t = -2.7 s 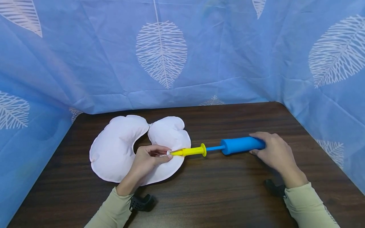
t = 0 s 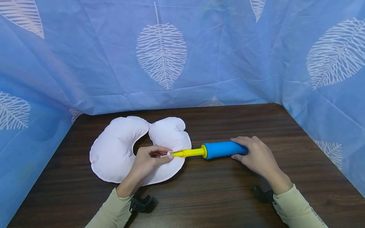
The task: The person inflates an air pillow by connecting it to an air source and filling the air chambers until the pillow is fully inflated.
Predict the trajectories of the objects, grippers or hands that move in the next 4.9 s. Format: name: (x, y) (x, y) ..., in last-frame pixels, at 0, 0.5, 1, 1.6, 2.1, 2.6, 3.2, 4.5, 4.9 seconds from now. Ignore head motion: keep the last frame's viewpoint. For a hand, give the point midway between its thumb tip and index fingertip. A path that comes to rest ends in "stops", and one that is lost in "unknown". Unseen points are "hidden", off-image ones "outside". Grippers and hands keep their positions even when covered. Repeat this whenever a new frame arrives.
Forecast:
blue and yellow hand pump: (215, 150) (218, 150) (240, 146) (242, 146) (217, 150) (217, 150) (241, 147) (217, 150) (220, 149)
right hand: (237, 147) (242, 147) (267, 142) (266, 142) (239, 146) (240, 147) (268, 142) (238, 147) (245, 145)

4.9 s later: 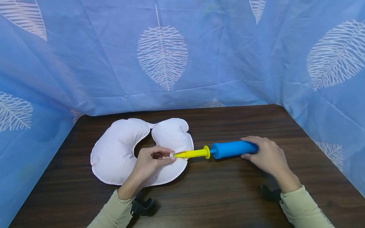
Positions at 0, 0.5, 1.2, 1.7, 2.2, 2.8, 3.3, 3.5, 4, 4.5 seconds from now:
blue and yellow hand pump: (221, 151) (245, 148) (230, 149) (218, 152) (226, 150) (245, 148) (225, 150) (220, 152) (225, 151) (245, 149)
right hand: (246, 147) (272, 144) (254, 145) (238, 149) (250, 147) (272, 143) (249, 147) (241, 149) (250, 147) (274, 144)

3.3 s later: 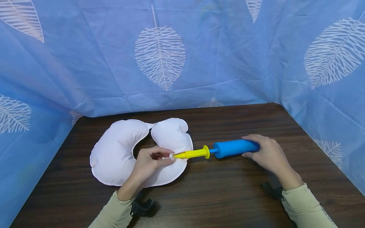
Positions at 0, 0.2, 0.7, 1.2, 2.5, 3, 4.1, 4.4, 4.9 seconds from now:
blue and yellow hand pump: (224, 149) (218, 151) (223, 150) (244, 148) (246, 151) (220, 154) (240, 151) (244, 151) (225, 152)
right hand: (247, 146) (240, 148) (248, 146) (273, 143) (274, 145) (242, 150) (269, 145) (273, 145) (250, 148)

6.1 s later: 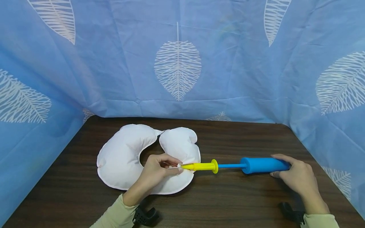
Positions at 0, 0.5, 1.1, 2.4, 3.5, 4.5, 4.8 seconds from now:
blue and yellow hand pump: (248, 165) (239, 165) (224, 165) (231, 164) (241, 164) (225, 165) (224, 165)
right hand: (278, 162) (266, 163) (245, 164) (255, 163) (271, 162) (247, 163) (245, 164)

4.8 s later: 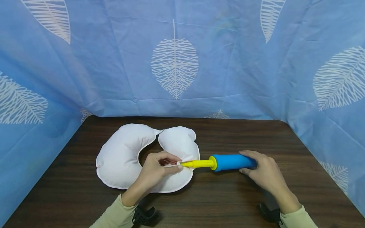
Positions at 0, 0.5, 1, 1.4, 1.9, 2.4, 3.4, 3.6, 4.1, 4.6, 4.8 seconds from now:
blue and yellow hand pump: (223, 163) (238, 161) (252, 162) (239, 162) (223, 163) (224, 163) (253, 163) (251, 163) (224, 163) (224, 163) (229, 162)
right hand: (244, 161) (265, 159) (283, 159) (265, 159) (244, 162) (247, 162) (284, 160) (281, 159) (246, 161) (247, 162) (256, 161)

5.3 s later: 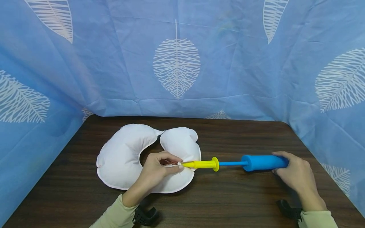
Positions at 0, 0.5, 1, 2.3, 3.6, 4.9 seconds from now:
blue and yellow hand pump: (249, 163) (228, 163) (225, 164) (230, 163) (248, 163) (228, 164)
right hand: (280, 161) (253, 162) (246, 163) (255, 161) (277, 161) (254, 162)

